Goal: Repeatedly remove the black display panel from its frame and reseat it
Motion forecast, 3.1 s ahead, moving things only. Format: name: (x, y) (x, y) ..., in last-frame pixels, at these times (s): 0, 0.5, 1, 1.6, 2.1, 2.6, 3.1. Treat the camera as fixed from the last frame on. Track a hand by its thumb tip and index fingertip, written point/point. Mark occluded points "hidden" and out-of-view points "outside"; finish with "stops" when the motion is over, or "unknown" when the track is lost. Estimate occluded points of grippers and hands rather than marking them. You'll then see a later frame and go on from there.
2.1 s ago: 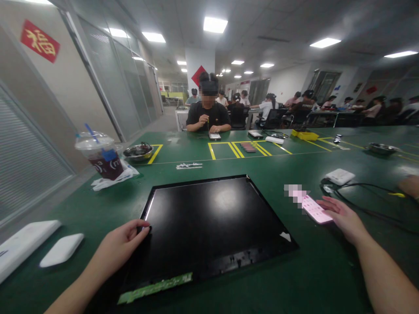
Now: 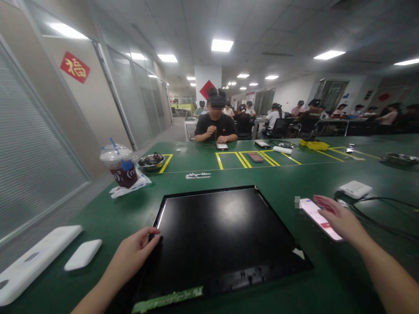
left hand: (162, 235)/(159, 237) (152, 231)/(145, 226) (151, 234)/(151, 224) (154, 228)/(161, 217) (157, 228)/(158, 216) (160, 228)/(157, 217) (158, 226)/(161, 229)
right hand: (310, 208)/(305, 197) (262, 216)/(261, 204) (262, 216)/(262, 205) (265, 216)/(264, 210) (269, 212)/(269, 203) (266, 217)/(264, 208) (267, 218)/(265, 210)

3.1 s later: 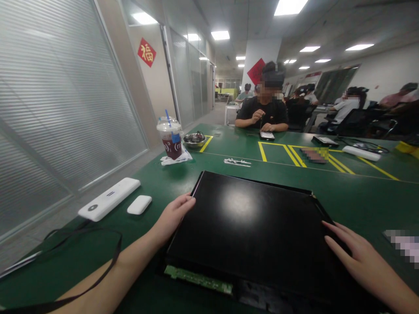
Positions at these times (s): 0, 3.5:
black display panel: (251, 223) (405, 227)
right hand: (326, 237)/(321, 225) (416, 260)/outside

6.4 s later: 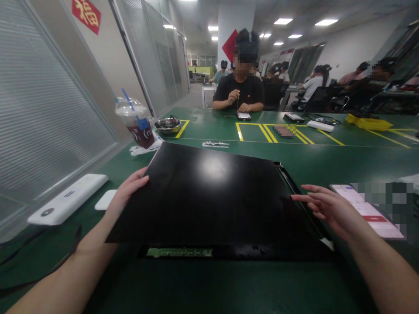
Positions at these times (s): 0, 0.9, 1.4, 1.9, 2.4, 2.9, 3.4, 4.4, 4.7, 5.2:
black display panel: (213, 194) (228, 196) (229, 197) (229, 196) (230, 196) (230, 196) (232, 199) stops
right hand: (306, 194)/(304, 188) (310, 195)/(307, 192) (304, 197)/(301, 195) (298, 200)/(296, 197) (305, 197)/(298, 193) (296, 204)/(288, 195) (299, 203)/(288, 196) unknown

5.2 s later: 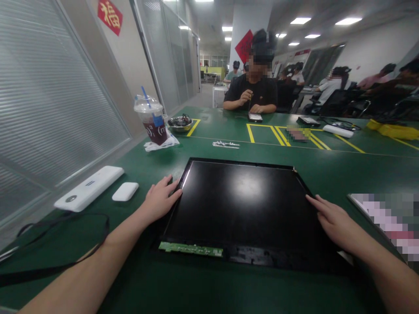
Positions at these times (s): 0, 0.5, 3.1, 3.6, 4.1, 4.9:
black display panel: (242, 201) (240, 198) (287, 175) (384, 171) (370, 184) hidden
left hand: (180, 190)/(181, 183) (179, 184)/(182, 174) (180, 181)/(191, 175) (192, 193)/(201, 193) (197, 202)/(202, 197) (184, 193)/(190, 186)

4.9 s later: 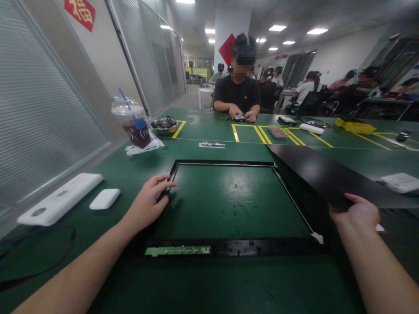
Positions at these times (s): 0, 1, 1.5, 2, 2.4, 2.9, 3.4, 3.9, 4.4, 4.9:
black display panel: hidden hidden (331, 170) (285, 176) (244, 179) (240, 162) (235, 175) (234, 184) (232, 189) (233, 189)
left hand: (169, 195)/(175, 188) (162, 193)/(153, 201) (165, 191)/(160, 186) (160, 176)/(162, 173) (164, 186)/(164, 166) (157, 181)/(154, 166) (168, 188)/(161, 176) (172, 192)/(170, 173) (173, 196)/(170, 178) (174, 197)/(171, 180)

